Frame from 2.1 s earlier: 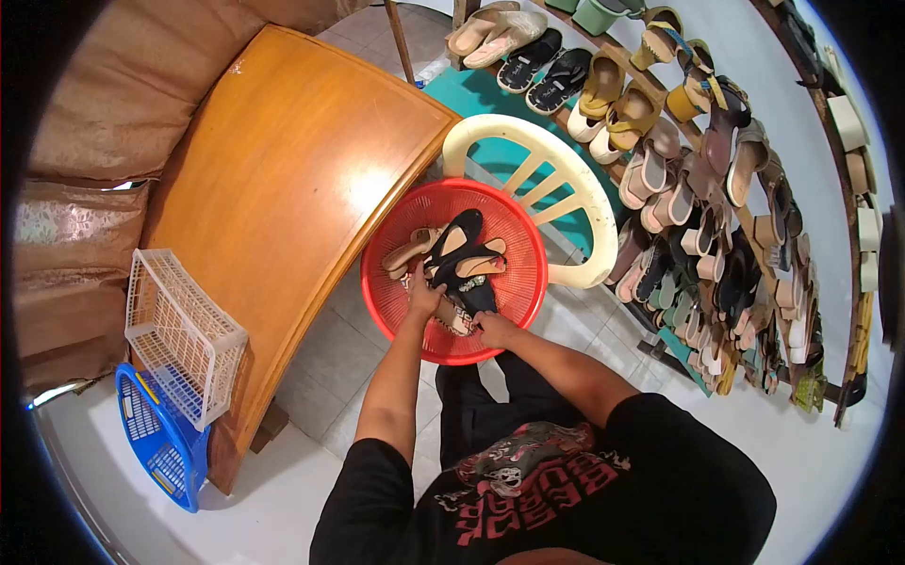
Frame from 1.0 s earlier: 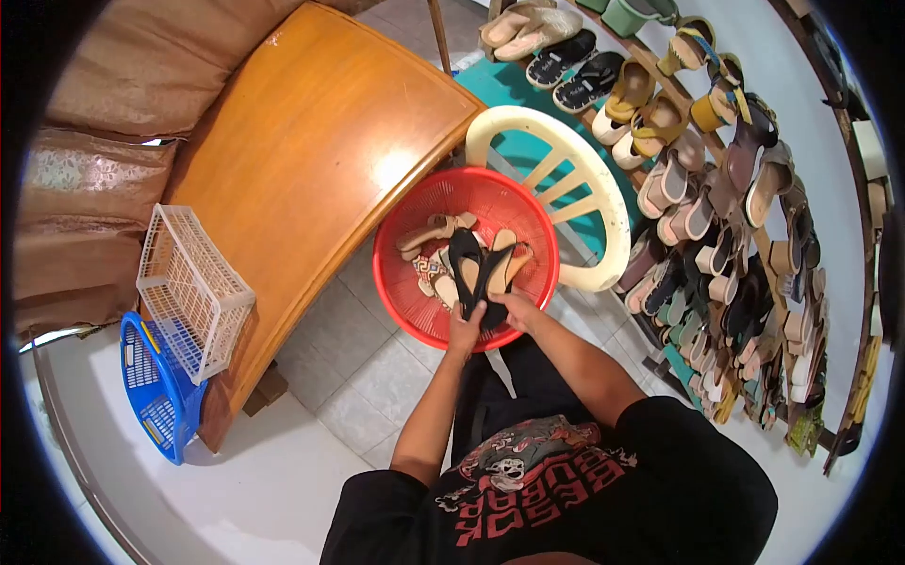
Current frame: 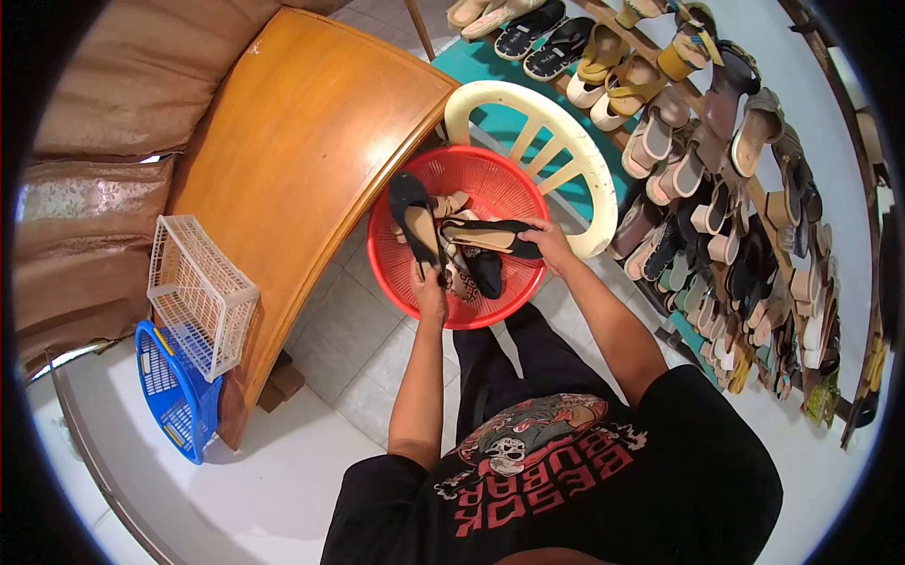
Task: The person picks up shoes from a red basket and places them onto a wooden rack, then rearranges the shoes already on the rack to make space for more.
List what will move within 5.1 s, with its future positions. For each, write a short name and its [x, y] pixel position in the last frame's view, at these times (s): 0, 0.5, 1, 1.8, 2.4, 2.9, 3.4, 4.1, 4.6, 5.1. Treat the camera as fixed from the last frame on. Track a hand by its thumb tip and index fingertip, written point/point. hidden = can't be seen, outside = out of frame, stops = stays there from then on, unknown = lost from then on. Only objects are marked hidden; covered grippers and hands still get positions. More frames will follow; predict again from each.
black flat shoe with tan insole: [417, 226] [408, 221] [398, 224] [408, 221] [481, 102] [497, 28] [520, 20] [519, 22] [524, 19] [526, 21]
black slingback flat with tan insole: [492, 236] [504, 257] [478, 236] [500, 264] [559, 129] [547, 77] [561, 54] [549, 52] [548, 51] [558, 44]
left hand: [437, 263]/[433, 256] [443, 260]/[426, 253] [436, 269]/[419, 260] [408, 271]/[412, 272] [461, 152]/[459, 134] [484, 57]/[481, 48] [521, 17]/[520, 7] [518, 28]/[514, 14] [520, 24]/[518, 13] [495, 42]/[501, 25]
right hand: [524, 237]/[517, 221] [545, 254]/[525, 238] [478, 240]/[480, 225] [493, 313]/[498, 277] [548, 178]/[555, 149] [544, 111]/[557, 91] [565, 49]/[585, 47] [549, 51]/[570, 50] [530, 60]/[565, 53] [529, 66]/[572, 55]

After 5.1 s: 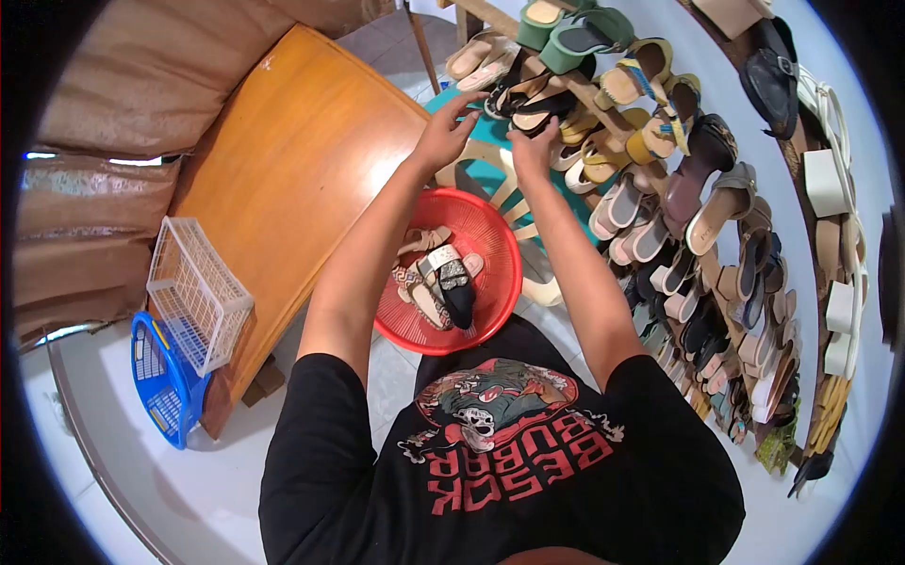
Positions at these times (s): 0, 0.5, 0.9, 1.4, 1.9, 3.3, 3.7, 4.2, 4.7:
geometric patterned flat shoe: [423, 297] [423, 297] [423, 297] [423, 297] [418, 297] [395, 317] [395, 329] stops
black flat with glittery toe: [457, 294] [457, 294] [457, 294] [457, 294] [455, 296] [469, 260] [478, 266] [472, 265] [471, 262]
left hand: [478, 113]/[486, 96] [416, 307]/[417, 299] [406, 346]/[411, 337] [418, 306]/[406, 297] [429, 313]/[433, 311] [395, 332]/[403, 325] [394, 346]/[400, 337] [398, 344]/[405, 338] [402, 353]/[404, 348]
right hand: [510, 132]/[554, 120] [476, 307]/[475, 299] [459, 349]/[455, 348] [462, 301]/[476, 284] [462, 301]/[467, 287] [456, 287]/[454, 271] [453, 294]/[456, 265] [444, 295]/[448, 267] [392, 259]/[404, 261]

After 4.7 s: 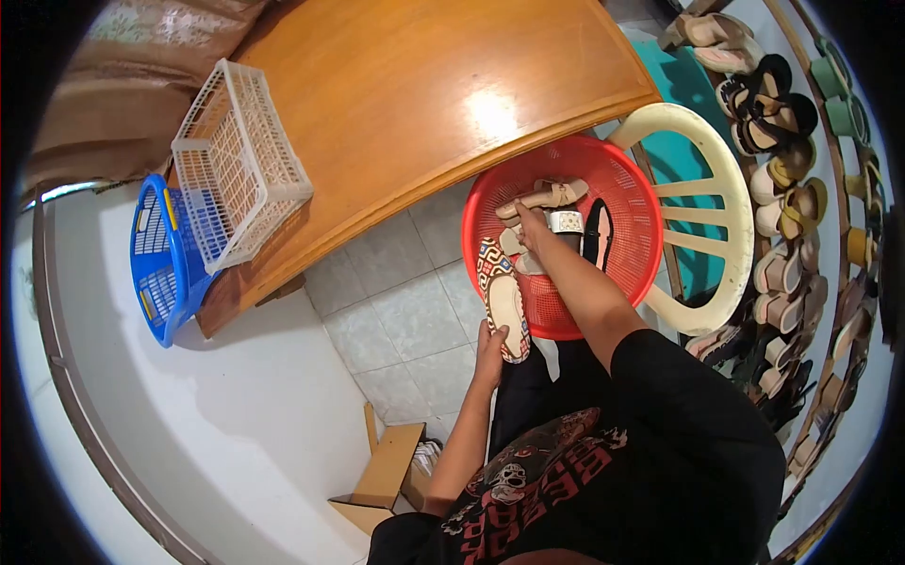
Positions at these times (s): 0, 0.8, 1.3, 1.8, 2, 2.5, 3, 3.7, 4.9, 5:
geometric patterned flat shoe: [503, 299] [503, 306] [504, 299] [530, 288] [530, 287] [597, 277] [599, 338] [723, 415] [728, 525] [733, 530]
tan strappy heeled sandal: [543, 199] [537, 219] [541, 249] [571, 276] [590, 288] [657, 360] [680, 407] [738, 498] [719, 557] [725, 556]
left hand: [504, 326]/[505, 320] [501, 340]/[502, 331] [493, 330]/[499, 322] [515, 326]/[517, 309] [505, 324]/[516, 307] [570, 308]/[583, 296] [576, 356]/[595, 355] [699, 441]/[706, 433] [712, 539]/[718, 529] [719, 542]/[723, 534]
right hand: [514, 200]/[521, 207] [537, 224]/[534, 230] [552, 244]/[548, 251] [556, 286]/[557, 274] [583, 308]/[583, 290] [643, 381]/[640, 360] [669, 418]/[659, 396] [697, 514]/[710, 487] [692, 563]/[703, 552] [698, 563]/[709, 552]

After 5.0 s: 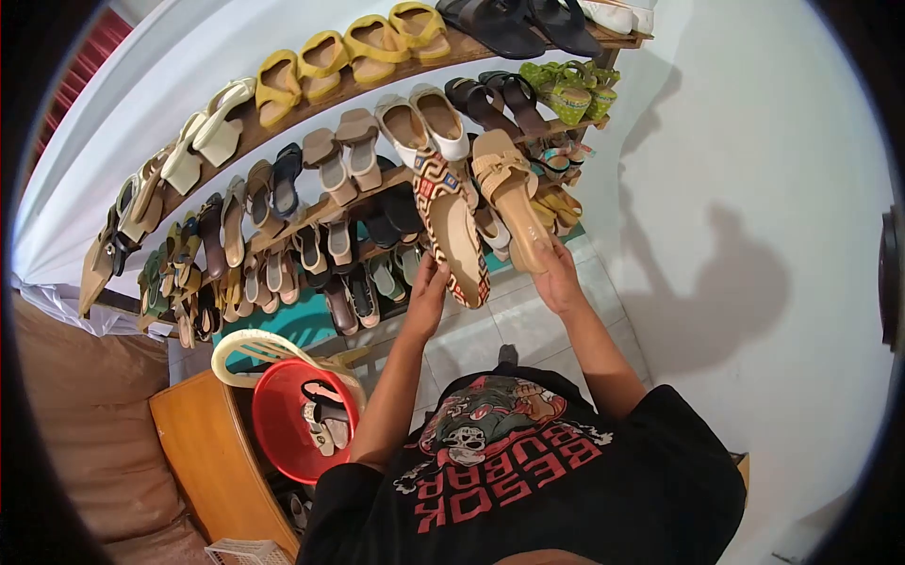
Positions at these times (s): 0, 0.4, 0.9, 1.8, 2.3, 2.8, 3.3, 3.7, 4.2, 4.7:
geometric patterned flat shoe: [451, 229] [479, 126] [499, 110] [498, 92] [498, 94] [497, 94] [492, 94] [491, 91] [488, 93] [496, 96]
tan strappy heeled sandal: [511, 196] [544, 112] [534, 96] [530, 89] [516, 74] [515, 73] [516, 70] hidden hidden hidden
left hand: [442, 263]/[451, 250] [476, 148]/[479, 153] [493, 110]/[493, 117] [535, 102]/[509, 90] [521, 125]/[489, 107] [492, 253]/[490, 235] [460, 447]/[462, 451] [415, 406]/[412, 401] [419, 397]/[415, 394] [499, 175]/[498, 153]
right hand: [535, 246]/[525, 228] [567, 134]/[552, 129] [553, 98]/[542, 99] [547, 87]/[533, 89] [545, 82]/[533, 88] [542, 88]/[540, 89] [549, 105]/[554, 101] [536, 99]/[549, 99] [534, 98]/[543, 95] [538, 108]/[549, 95]

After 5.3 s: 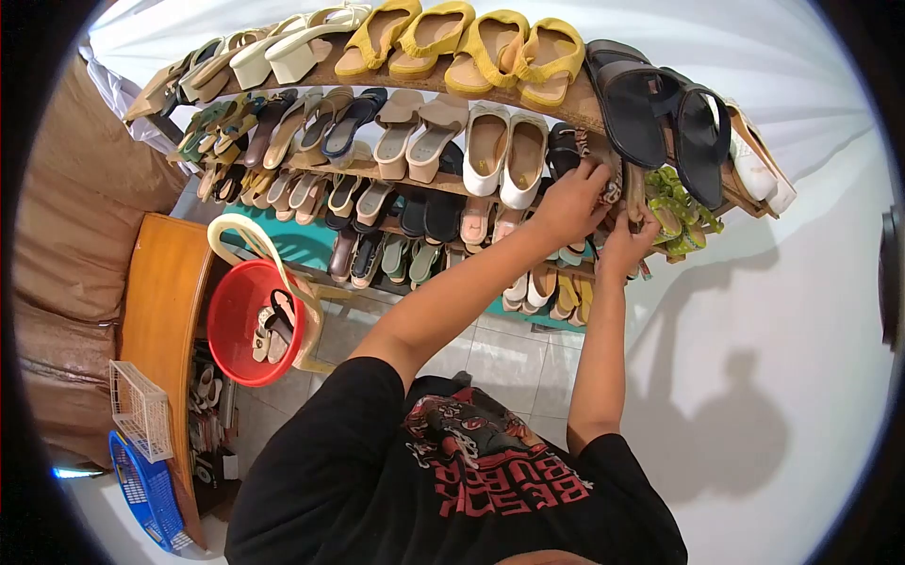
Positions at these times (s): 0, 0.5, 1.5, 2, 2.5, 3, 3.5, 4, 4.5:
geometric patterned flat shoe: [597, 167] [577, 152] [589, 155] [573, 154] [573, 154] hidden hidden hidden hidden
tan strappy heeled sandal: [633, 191] [620, 173] hidden hidden hidden hidden hidden hidden hidden
black flat with glittery toe: [284, 308] [284, 308] [284, 308] [284, 308] [284, 308] [284, 308] [284, 308] [268, 308] [248, 305]
left hand: [603, 212]/[608, 176] [591, 206]/[591, 164] [267, 353]/[269, 340] [249, 366]/[250, 356] [255, 353]/[256, 345] [268, 366]/[265, 360] [252, 354]/[249, 349] [284, 347]/[284, 349] [279, 331]/[279, 334]
right hand: [626, 209]/[638, 206] [613, 201]/[632, 194] [587, 206]/[623, 188] [474, 238]/[495, 230] [278, 321]/[273, 321] [263, 334]/[259, 337] [267, 330]/[264, 329] [279, 327]/[286, 307] [276, 326]/[279, 305]

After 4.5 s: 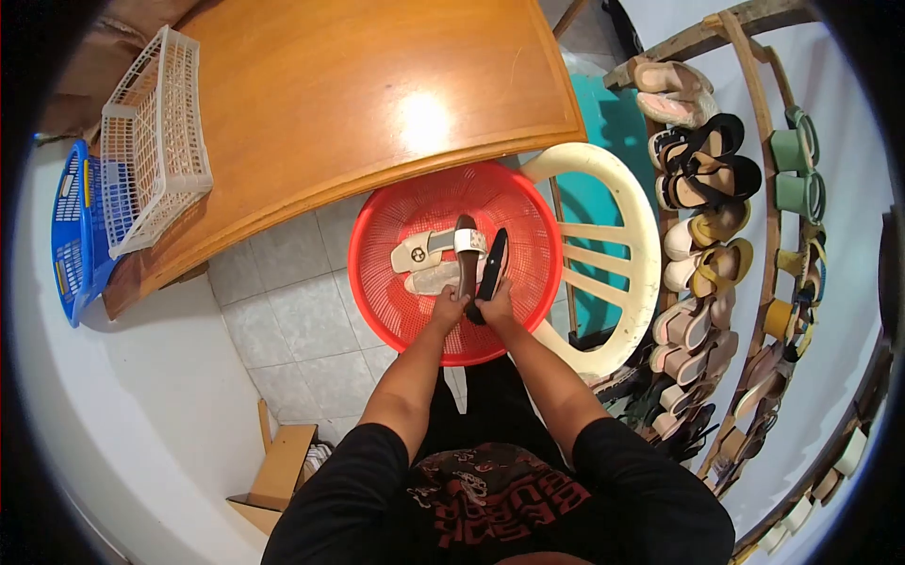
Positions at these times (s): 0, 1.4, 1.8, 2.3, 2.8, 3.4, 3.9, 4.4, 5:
black flat with glittery toe: [491, 271] [517, 286] stops
brown slide with white studded strap: [468, 258] [460, 292] [468, 293] [492, 271] [490, 273] [493, 273] [480, 284] [487, 277] [488, 285]
cream sandal with pink insole: [437, 278] [437, 278] [437, 278] [437, 278] [440, 271] [441, 289] [443, 281] [454, 272] [435, 273]
left hand: [467, 297]/[459, 289] [462, 322]/[463, 310] [466, 319]/[473, 314] [457, 287]/[459, 288] [435, 276]/[443, 272] [425, 287]/[421, 282] [438, 279]/[436, 271] [467, 310]/[453, 285] [434, 302]/[434, 298]
right hand: [474, 298]/[499, 275] [463, 313]/[462, 310] [476, 314]/[476, 306] [494, 302]/[493, 292] [495, 302]/[493, 291] [497, 299]/[496, 291] [488, 305]/[485, 298] [493, 302]/[492, 295] [493, 308]/[503, 293]

